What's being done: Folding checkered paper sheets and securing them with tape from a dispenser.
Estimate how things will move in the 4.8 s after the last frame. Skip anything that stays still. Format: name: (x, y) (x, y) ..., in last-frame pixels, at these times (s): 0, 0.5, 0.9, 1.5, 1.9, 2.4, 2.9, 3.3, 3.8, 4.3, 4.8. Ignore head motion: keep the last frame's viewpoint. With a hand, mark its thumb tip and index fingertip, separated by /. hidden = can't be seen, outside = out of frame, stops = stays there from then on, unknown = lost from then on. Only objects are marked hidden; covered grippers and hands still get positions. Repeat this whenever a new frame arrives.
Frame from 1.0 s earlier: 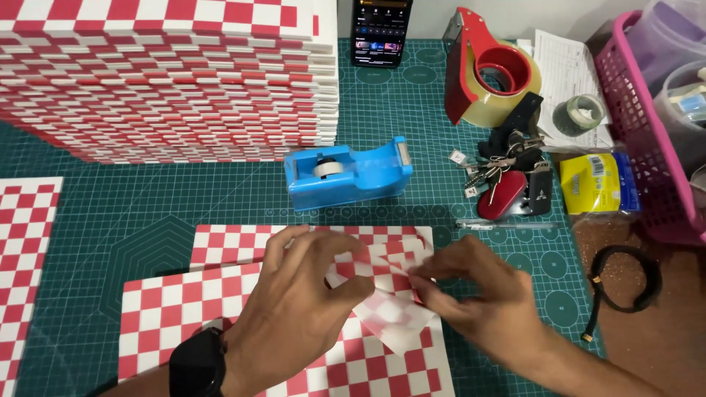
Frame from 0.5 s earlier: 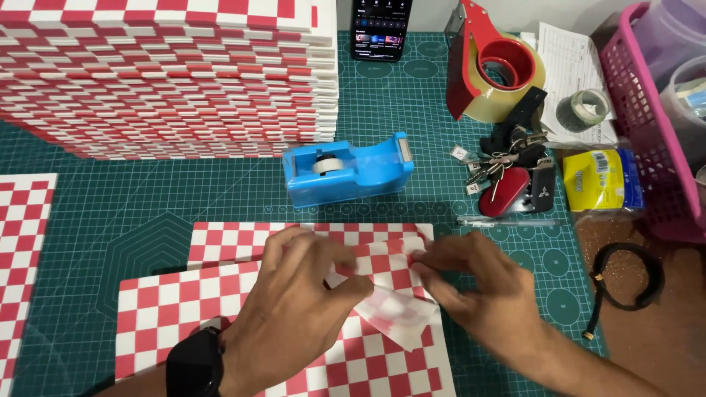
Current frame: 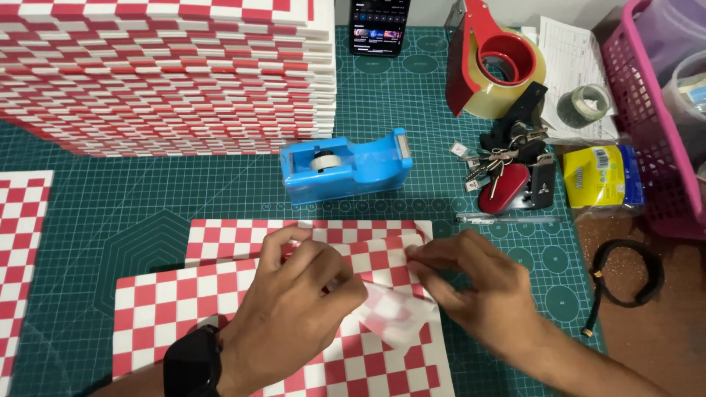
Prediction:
left hand: (326, 279)/(344, 301) (334, 277)/(354, 291) (339, 282)/(343, 304) (336, 280)/(352, 294) (341, 282)/(354, 289) (343, 277)/(358, 291) (343, 284)/(355, 292) (335, 279)/(354, 295) (334, 274)/(355, 295) (335, 280)/(357, 285) (338, 281)/(348, 297)
right hand: (413, 276)/(422, 261) (412, 279)/(427, 258) (417, 275)/(430, 253) (422, 281)/(433, 251) (417, 286)/(428, 266) (415, 276)/(422, 253) (413, 289)/(425, 268) (420, 325)/(428, 304) (415, 273)/(423, 259) (418, 276)/(427, 254) (425, 289)/(440, 270)

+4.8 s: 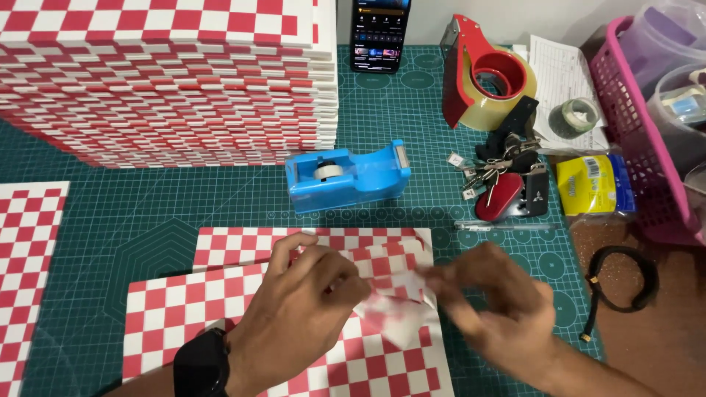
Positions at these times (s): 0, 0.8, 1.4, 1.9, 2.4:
right hand: (425, 291)/(439, 273) (416, 275)/(422, 256) (421, 278)/(424, 256) (419, 299)/(436, 284) (416, 279)/(424, 264)

